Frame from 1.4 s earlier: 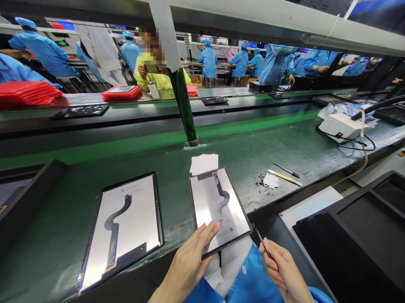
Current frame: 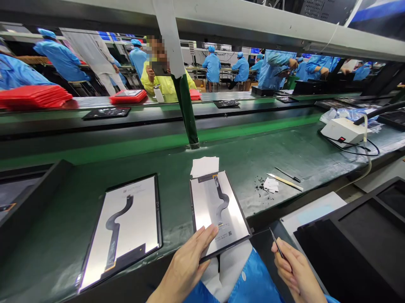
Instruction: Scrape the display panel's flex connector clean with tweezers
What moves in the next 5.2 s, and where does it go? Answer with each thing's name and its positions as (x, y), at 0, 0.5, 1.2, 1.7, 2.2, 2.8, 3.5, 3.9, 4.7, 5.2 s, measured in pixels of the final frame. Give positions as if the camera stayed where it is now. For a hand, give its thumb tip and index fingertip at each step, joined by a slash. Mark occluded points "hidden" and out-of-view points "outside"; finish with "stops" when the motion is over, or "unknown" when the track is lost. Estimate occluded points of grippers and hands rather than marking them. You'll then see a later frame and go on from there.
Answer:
metal tweezers: (277, 243) (282, 240) (289, 237) (294, 234) (299, 231) (256, 239) (245, 244) stops
left hand: (203, 250)/(214, 228) (205, 251)/(214, 228) (205, 250)/(213, 228) (203, 249)/(214, 227) (203, 248)/(214, 227) (240, 240)/(241, 234) (239, 226)/(240, 231) (246, 231)/(247, 236) (245, 224)/(244, 216) (206, 249)/(211, 229)
right hand: (277, 237)/(270, 251) (285, 233)/(275, 248) (290, 230)/(285, 244) (295, 227)/(287, 239) (299, 225)/(292, 237) (259, 230)/(254, 249) (248, 246)/(250, 257) (250, 245)/(247, 259) unknown

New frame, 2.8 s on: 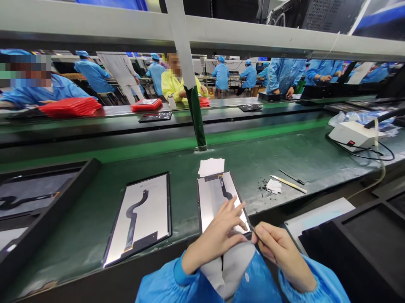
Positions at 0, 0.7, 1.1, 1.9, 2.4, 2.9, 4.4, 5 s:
metal tweezers: (255, 233) (247, 241) (247, 242) (247, 241) (247, 240) (254, 241) (279, 224) (290, 218)
left hand: (242, 237)/(243, 231) (242, 225)/(242, 228) (247, 228)/(249, 233) (247, 222)/(246, 215) (210, 243)/(215, 224) (205, 242)/(215, 223) (201, 244)/(215, 224) (202, 244)/(215, 225)
right hand: (257, 224)/(253, 243) (248, 241)/(251, 254) (251, 242)/(249, 257) unknown

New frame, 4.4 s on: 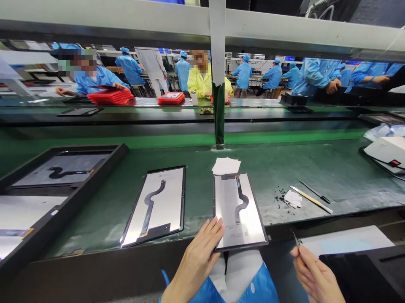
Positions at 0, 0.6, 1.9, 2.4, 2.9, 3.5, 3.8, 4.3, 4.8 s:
metal tweezers: (297, 242) (311, 238) (305, 243) (254, 245) (249, 250) (250, 253) (250, 251) (255, 251) (265, 251)
left hand: (210, 243)/(227, 227) (210, 244)/(226, 227) (232, 256)/(233, 228) (234, 234)/(237, 246) (235, 235)/(238, 244) (238, 241)/(242, 249) (240, 228)/(244, 232) (223, 249)/(226, 226) (222, 249)/(225, 226)
right hand: (300, 246)/(290, 256) (313, 242)/(305, 254) (312, 250)/(299, 262) (262, 241)/(264, 256) (253, 253)/(250, 260) (253, 254)/(248, 262) (254, 256)/(249, 265) (259, 251)/(251, 264) (269, 249)/(260, 262)

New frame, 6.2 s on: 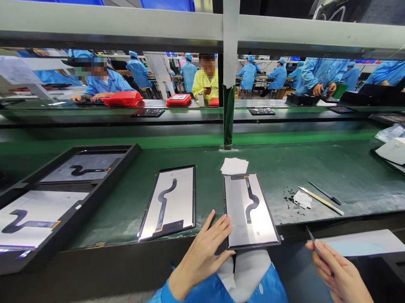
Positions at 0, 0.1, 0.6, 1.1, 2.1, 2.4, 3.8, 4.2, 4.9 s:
metal tweezers: (313, 238) (316, 238) (331, 235) (343, 233) (365, 233) (334, 238) (251, 252) (253, 257) (255, 253)
left hand: (232, 246)/(237, 224) (232, 246)/(236, 224) (232, 246)/(237, 224) (232, 246)/(237, 224) (231, 246)/(236, 226) (234, 251)/(238, 226) (244, 230)/(247, 238) (248, 238)/(253, 247) (238, 249)/(242, 229)
right hand: (315, 239)/(308, 251) (317, 239)/(311, 250) (332, 236)/(324, 245) (341, 231)/(335, 240) (357, 228)/(350, 233) (335, 241)/(324, 243) (253, 257)/(249, 265) (254, 256)/(250, 267) (259, 252)/(249, 266)

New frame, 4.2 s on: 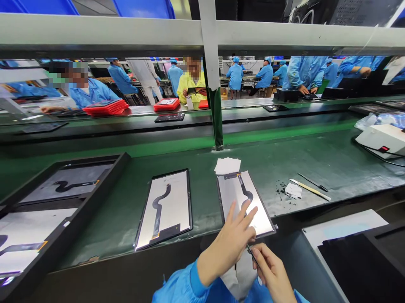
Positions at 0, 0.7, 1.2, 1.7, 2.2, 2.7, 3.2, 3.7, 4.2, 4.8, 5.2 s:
metal tweezers: (251, 251) (253, 246) (260, 246) (266, 245) (272, 242) (279, 241) (287, 238) (295, 234) (301, 230) (310, 227) (314, 226)
left hand: (245, 233)/(250, 241) (236, 245)/(238, 225) stops
right hand: (251, 249)/(250, 261) (256, 245)/(248, 259) (261, 242)/(258, 260) (267, 240)/(262, 256) (271, 237)/(269, 253) (278, 235)/(273, 249) (285, 231)/(282, 247) (292, 229)/(290, 244) (299, 225)/(297, 239) (307, 224)/(304, 233) (309, 224)/(306, 230)

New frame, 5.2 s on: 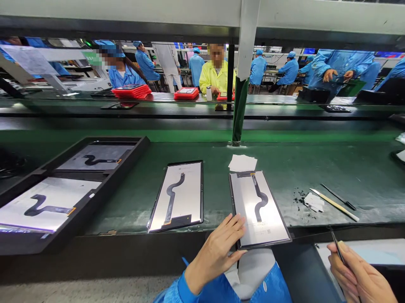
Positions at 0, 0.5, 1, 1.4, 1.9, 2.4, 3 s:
metal tweezers: (338, 247) (365, 245) (327, 211) (306, 192) (300, 166) (285, 166) (295, 175)
display panel with flex cable: (258, 209) (258, 209) (258, 207) (284, 197) stops
pale wooden scraper stick: (334, 204) (334, 204) (334, 204) (334, 204) (334, 204) (315, 193) (307, 184)
left hand: (245, 249)/(249, 227) (244, 248)/(249, 227) (235, 241)/(246, 226) (297, 198)/(312, 185) (299, 172)/(299, 176) (292, 164)/(286, 167) (296, 172)/(295, 175)
right hand: (333, 244)/(326, 248) (363, 238)/(348, 239) unknown

